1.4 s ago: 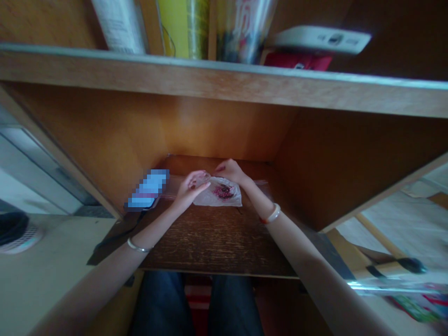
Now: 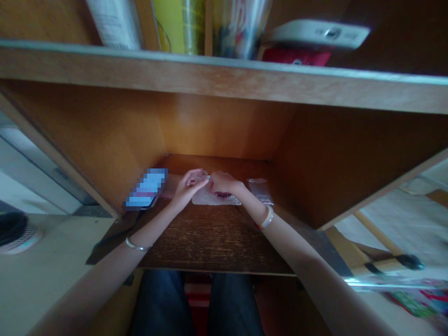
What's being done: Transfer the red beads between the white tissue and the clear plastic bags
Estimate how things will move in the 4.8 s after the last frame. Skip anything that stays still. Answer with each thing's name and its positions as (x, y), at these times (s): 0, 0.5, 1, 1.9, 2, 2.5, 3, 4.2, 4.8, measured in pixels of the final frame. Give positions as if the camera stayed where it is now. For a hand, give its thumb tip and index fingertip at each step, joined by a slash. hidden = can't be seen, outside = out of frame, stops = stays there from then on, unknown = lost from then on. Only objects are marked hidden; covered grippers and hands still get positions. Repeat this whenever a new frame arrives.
right hand: (213, 191)/(212, 190) (213, 188)/(211, 188) (202, 168)/(202, 170) (210, 193)/(218, 190) (207, 187)/(215, 185) (212, 188)/(211, 186) (214, 184)/(213, 183) (222, 196)/(223, 192) (220, 197)/(219, 194)

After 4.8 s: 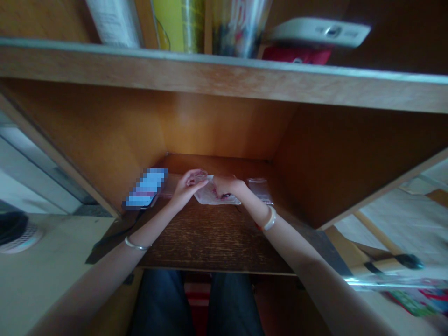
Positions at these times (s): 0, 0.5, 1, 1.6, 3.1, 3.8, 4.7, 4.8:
left hand: (208, 182)/(204, 172) (210, 184)/(205, 173) (209, 184)/(202, 174) (198, 175)/(196, 174) stops
right hand: (220, 197)/(218, 194) (218, 181)/(218, 179) (203, 175)/(205, 178) (215, 174)/(209, 172) (210, 174)/(207, 176) (203, 175)/(201, 177) stops

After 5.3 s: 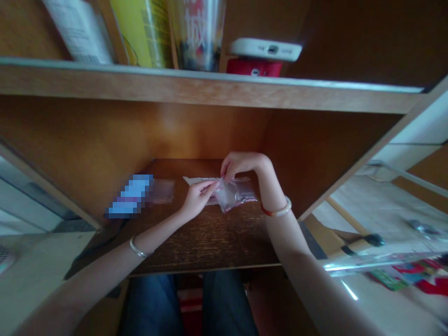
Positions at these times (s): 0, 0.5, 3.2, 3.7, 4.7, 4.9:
small clear plastic bag: (226, 195) (246, 190) stops
small clear plastic bag: (162, 191) (162, 191) hidden (188, 175) (200, 178) (201, 178)
left hand: (218, 185)/(221, 185) (239, 179)/(240, 179) unknown
right hand: (227, 182)/(223, 181) (247, 179)/(246, 178) (207, 183)/(204, 187) (186, 174)/(180, 175) (194, 186)/(191, 187) (195, 188)/(191, 188)

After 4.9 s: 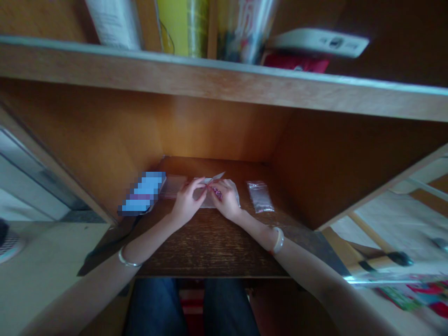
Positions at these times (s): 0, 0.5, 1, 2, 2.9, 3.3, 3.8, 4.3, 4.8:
small clear plastic bag: (214, 179) (215, 180) (215, 180) (213, 180) (209, 185) (207, 185) (203, 180) (204, 188) (204, 192)
left hand: (205, 191)/(206, 179) (204, 191)/(205, 179) (203, 191)/(205, 180) (203, 191)/(207, 190) (202, 192)/(202, 195) (204, 191)/(202, 195) (207, 194)/(207, 195) (205, 199)/(212, 180) (210, 199)/(208, 180)

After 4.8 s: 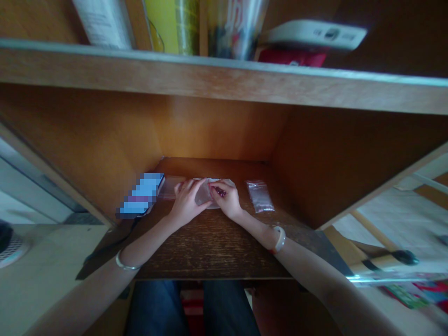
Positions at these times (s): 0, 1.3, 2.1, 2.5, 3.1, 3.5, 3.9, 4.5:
right hand: (213, 188)/(207, 186) (212, 193)/(210, 194) (212, 186)/(208, 184) (210, 196)/(212, 180) (210, 194)/(208, 194) (212, 185)/(211, 185) (218, 188)/(220, 175) (215, 191)/(214, 183)

